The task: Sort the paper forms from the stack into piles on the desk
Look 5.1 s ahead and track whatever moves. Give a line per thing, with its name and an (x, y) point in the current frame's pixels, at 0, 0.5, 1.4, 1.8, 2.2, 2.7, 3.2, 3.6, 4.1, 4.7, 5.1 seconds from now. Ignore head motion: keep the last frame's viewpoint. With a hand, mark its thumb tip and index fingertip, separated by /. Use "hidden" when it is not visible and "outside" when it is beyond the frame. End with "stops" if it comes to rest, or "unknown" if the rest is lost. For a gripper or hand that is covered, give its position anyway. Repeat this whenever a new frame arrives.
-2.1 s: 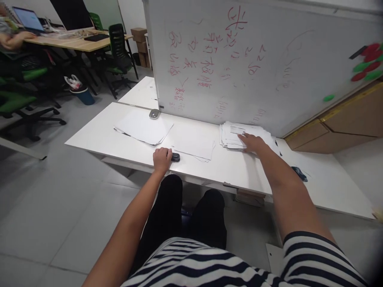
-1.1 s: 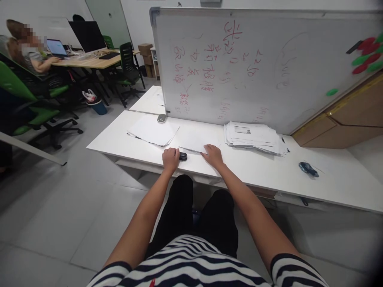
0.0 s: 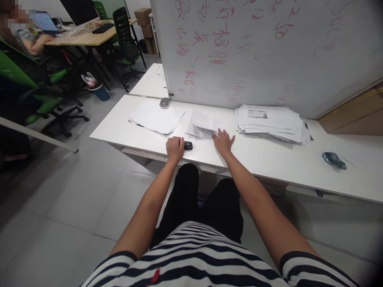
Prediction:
white paper form: (205, 125) (210, 146) (223, 153) (219, 155) (215, 163) (203, 161) (200, 161) (203, 163) (237, 168) (273, 111) (271, 118)
left hand: (182, 139)/(182, 143) (180, 142)/(190, 140) (206, 148)/(205, 142) (202, 151)/(201, 145) (185, 137)/(184, 142) (182, 136)/(182, 145) (187, 140)/(187, 142) (185, 136)/(183, 145) stops
right hand: (214, 134)/(215, 131) (224, 158)/(220, 149) (244, 155)/(243, 147) (236, 161)/(234, 160) (234, 172)/(232, 167) (220, 167)/(218, 163) (215, 169)/(214, 165) (219, 173)/(218, 169) (256, 177)/(254, 174) (293, 105)/(297, 103) (212, 137)/(215, 128)

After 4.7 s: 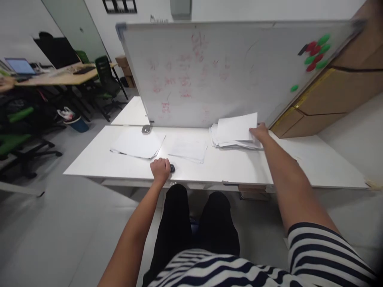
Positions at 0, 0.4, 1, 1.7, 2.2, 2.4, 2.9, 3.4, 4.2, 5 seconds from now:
white paper form: (188, 149) (188, 149) (188, 147) (188, 148) (191, 148) (190, 147) (190, 146) (191, 144) (192, 144) (207, 184)
left hand: (167, 160)/(167, 166) (167, 160)/(167, 166) (166, 160)/(167, 166) (166, 160)/(167, 166) (177, 156)/(173, 154) (186, 154)/(179, 149) (188, 155)/(179, 146) (189, 154)/(179, 146) (179, 149)/(178, 148) (186, 189)/(189, 187)
right hand: (247, 123)/(250, 122) (193, 155)/(194, 147) (193, 156)/(192, 156) (195, 156)/(194, 153) (193, 154)/(199, 148) (192, 153)/(199, 147) (194, 152)/(198, 147) (194, 152)/(198, 147) (191, 154)/(197, 146) (221, 198)/(218, 187)

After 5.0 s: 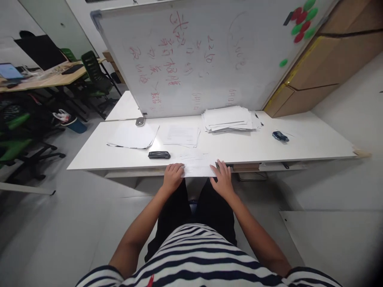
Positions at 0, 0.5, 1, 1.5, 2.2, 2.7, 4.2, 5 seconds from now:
white paper form: (197, 163) (197, 173) (193, 165) (191, 151) (189, 148) (192, 149) (180, 168) (181, 165)
left hand: (181, 172)/(184, 171) (181, 186)/(182, 179) (178, 169)/(175, 162) (181, 157)/(177, 152) (179, 151)/(175, 148) (179, 152)/(179, 149) (164, 157)/(164, 153) (167, 152)/(164, 154)
right hand: (214, 177)/(211, 168) (210, 171)/(208, 170) (207, 164)/(204, 162) (206, 152)/(210, 145) (202, 154)/(205, 150) (205, 151)/(213, 142) (197, 170)/(196, 171) (196, 169)/(195, 168)

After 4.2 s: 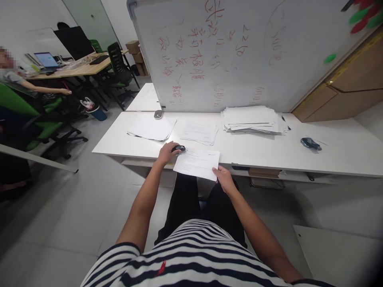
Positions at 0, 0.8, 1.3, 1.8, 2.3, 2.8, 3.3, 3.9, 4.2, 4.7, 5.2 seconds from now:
white paper form: (197, 163) (198, 161) (222, 162) (237, 139) (250, 117) stops
right hand: (212, 167)/(210, 168) (212, 166)/(209, 165) (239, 167)/(236, 166) unknown

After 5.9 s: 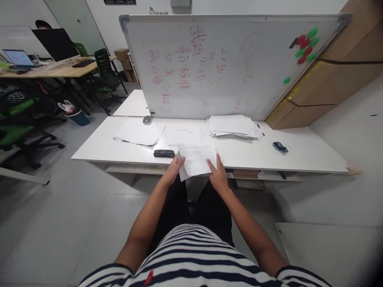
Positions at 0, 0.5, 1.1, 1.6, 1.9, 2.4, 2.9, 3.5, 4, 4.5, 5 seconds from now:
white paper form: (197, 159) (204, 157) (201, 153) (199, 166) (191, 167) (183, 167) (183, 168) (192, 168) (214, 167) (234, 116) (231, 124)
left hand: (182, 157)/(186, 152) (191, 158)/(194, 155) (189, 156)/(189, 154) (174, 149)/(173, 145) (165, 145)/(166, 153) (169, 147)/(167, 149) (165, 147)/(165, 154) stops
right hand: (214, 171)/(207, 159) (213, 168)/(223, 151) (213, 159)/(212, 155) (214, 169)/(212, 167) (206, 170)/(204, 168) (196, 168)/(195, 167) (198, 172)/(197, 170) (210, 174)/(208, 175) (232, 177)/(230, 177) (247, 124)/(245, 126) (193, 138)/(195, 131)

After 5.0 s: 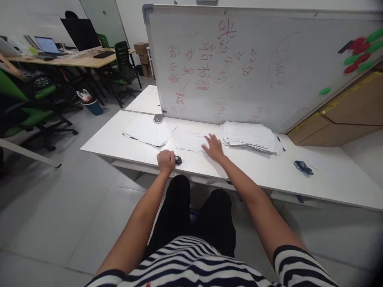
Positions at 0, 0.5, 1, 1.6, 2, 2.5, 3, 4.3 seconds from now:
white paper form: (191, 141) (191, 141) (195, 138) (197, 136) (199, 135) (197, 136) (207, 132) (208, 170)
left hand: (172, 153)/(173, 158) (172, 153)/(174, 158) (172, 153)/(173, 157) (186, 147)/(178, 143) (196, 146)/(184, 139) unknown
right hand: (205, 145)/(207, 137) (198, 148)/(201, 142) (202, 146)/(200, 144) (204, 145)/(203, 144) (205, 144)/(203, 143) (203, 144)/(203, 143) (211, 140)/(220, 135) (224, 175)/(222, 174)

